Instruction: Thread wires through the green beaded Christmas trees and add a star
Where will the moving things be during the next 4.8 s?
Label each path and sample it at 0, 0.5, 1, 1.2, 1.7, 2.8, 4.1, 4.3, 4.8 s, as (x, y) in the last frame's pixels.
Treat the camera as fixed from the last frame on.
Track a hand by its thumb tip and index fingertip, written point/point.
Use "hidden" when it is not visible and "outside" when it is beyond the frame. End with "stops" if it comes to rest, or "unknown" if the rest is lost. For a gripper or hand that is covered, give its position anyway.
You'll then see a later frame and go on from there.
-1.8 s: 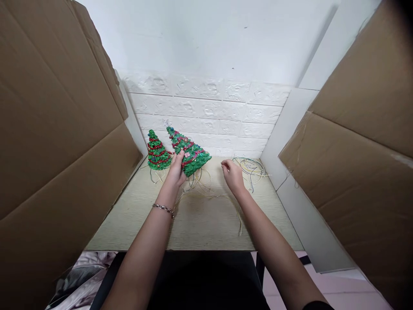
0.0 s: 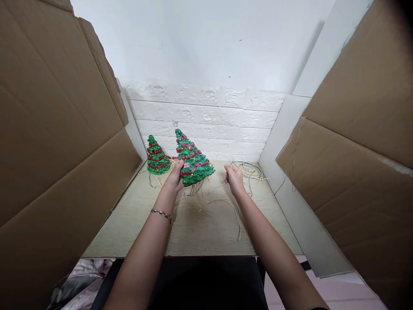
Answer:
green beaded Christmas tree with silver star: (191, 162) (191, 162) (195, 162) (197, 161) (196, 163) (199, 172) (199, 171) (188, 164) (176, 160)
thin yellow wire: (226, 167) (219, 170) (218, 173) (220, 173) (217, 173) (227, 171) (230, 172) (233, 185) (228, 162)
left hand: (184, 158)/(190, 157) (187, 158)/(190, 157) (191, 160)/(182, 147) (196, 161)/(185, 146) (197, 159)/(192, 149) (195, 162)/(203, 164) (197, 163)/(203, 166) (181, 155)/(188, 156) (169, 153)/(166, 150)
right hand: (226, 165)/(230, 172) (217, 166)/(224, 175) (217, 169)/(217, 177) (218, 170)/(222, 176) (215, 171)/(221, 177) (229, 160)/(223, 173) (236, 161)/(235, 162) (236, 163)/(236, 161) (226, 163)/(223, 161)

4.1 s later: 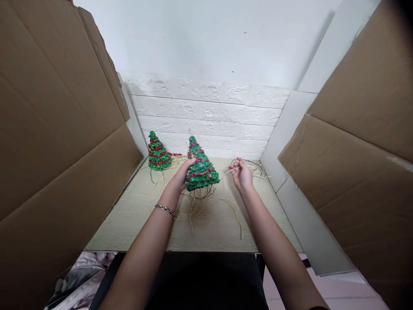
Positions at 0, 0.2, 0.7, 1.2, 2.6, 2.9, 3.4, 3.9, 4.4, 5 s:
green beaded Christmas tree with silver star: (200, 168) (189, 161) (177, 156) (181, 157) (186, 159) stops
thin yellow wire: (231, 170) (234, 182) (229, 159) (215, 159) (203, 158) (202, 159) (203, 162) stops
left hand: (198, 160)/(204, 163) (182, 151)/(189, 152) (170, 149)/(167, 146) (175, 151)/(171, 150) (182, 152)/(175, 149) (183, 152)/(176, 149) (187, 155)/(179, 150) stops
right hand: (237, 158)/(236, 159) (237, 160)/(237, 159) (227, 160)/(224, 158) (220, 162)/(218, 162) (210, 161)/(205, 159) (208, 163)/(203, 161) (208, 163)/(203, 162) (208, 162)/(207, 162) (209, 164)/(208, 166) (208, 166)/(201, 163)

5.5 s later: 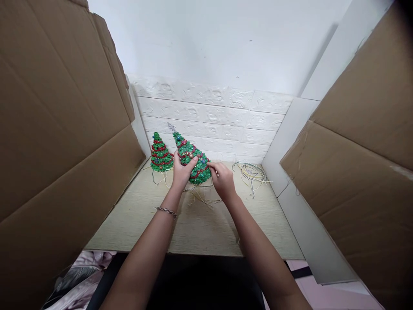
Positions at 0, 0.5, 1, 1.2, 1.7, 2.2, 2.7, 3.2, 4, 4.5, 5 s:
left hand: (197, 157)/(187, 149) (185, 152)/(170, 147) (187, 153)/(170, 146) (193, 155)/(176, 146) (192, 154)/(177, 145) (191, 154)/(176, 147) (198, 157)/(185, 148) unknown
right hand: (212, 168)/(205, 165) (207, 169)/(210, 165) (217, 165)/(212, 163) (215, 166)/(211, 163) (214, 167)/(215, 158) (223, 163)/(220, 165) (214, 167)/(213, 164) (219, 163)/(219, 174) (209, 168)/(216, 184) (222, 189)/(226, 191) (225, 199)/(225, 197)

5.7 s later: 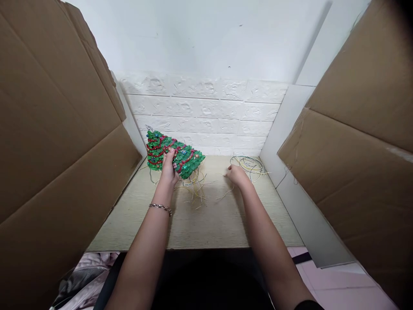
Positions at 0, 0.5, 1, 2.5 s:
green beaded Christmas tree with silver star: (181, 158) (187, 158) (188, 160) (196, 157)
curved yellow wire: (227, 192) (224, 193) (228, 174) hidden
left hand: (173, 147)/(176, 147) (181, 151)/(178, 151) (186, 154)/(181, 153) (193, 154)/(183, 139)
right hand: (227, 175)/(228, 171) (226, 177)/(224, 177) (225, 155)/(228, 154) unknown

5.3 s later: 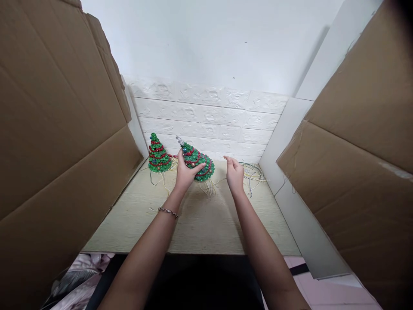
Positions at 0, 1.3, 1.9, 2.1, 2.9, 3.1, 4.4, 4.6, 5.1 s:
curved yellow wire: (221, 179) (208, 166) (207, 167) (207, 169) (208, 166) (207, 166) (207, 168) (206, 168) (203, 166)
left hand: (205, 165)/(186, 148) (207, 168)/(193, 149) (205, 169)/(193, 149) (204, 169)/(194, 149) (208, 170)/(196, 150) (207, 169)/(194, 149) (207, 169)/(196, 150) (207, 170)/(197, 151) (200, 161)/(179, 147)
right hand: (226, 159)/(221, 159) (210, 166)/(208, 167) (207, 169)/(206, 170) (207, 170)/(207, 173) (212, 168)/(209, 165) (211, 169)/(209, 162) (210, 167)/(208, 166) (205, 170)/(207, 163) (206, 172)/(203, 166)

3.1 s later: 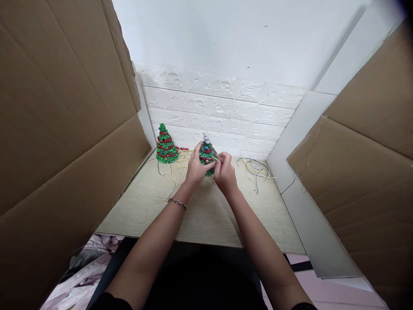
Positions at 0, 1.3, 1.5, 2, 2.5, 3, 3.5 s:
left hand: (214, 162)/(203, 141) (214, 162)/(204, 142) (214, 163)/(205, 143) (208, 153)/(187, 138) (212, 165)/(206, 143) (212, 161)/(200, 140) (213, 166)/(209, 144)
right hand: (219, 162)/(217, 155) (218, 160)/(216, 158) (213, 163)/(215, 156) (214, 164)/(211, 159) (216, 164)/(210, 161) (208, 167)/(208, 162) (213, 163)/(211, 163)

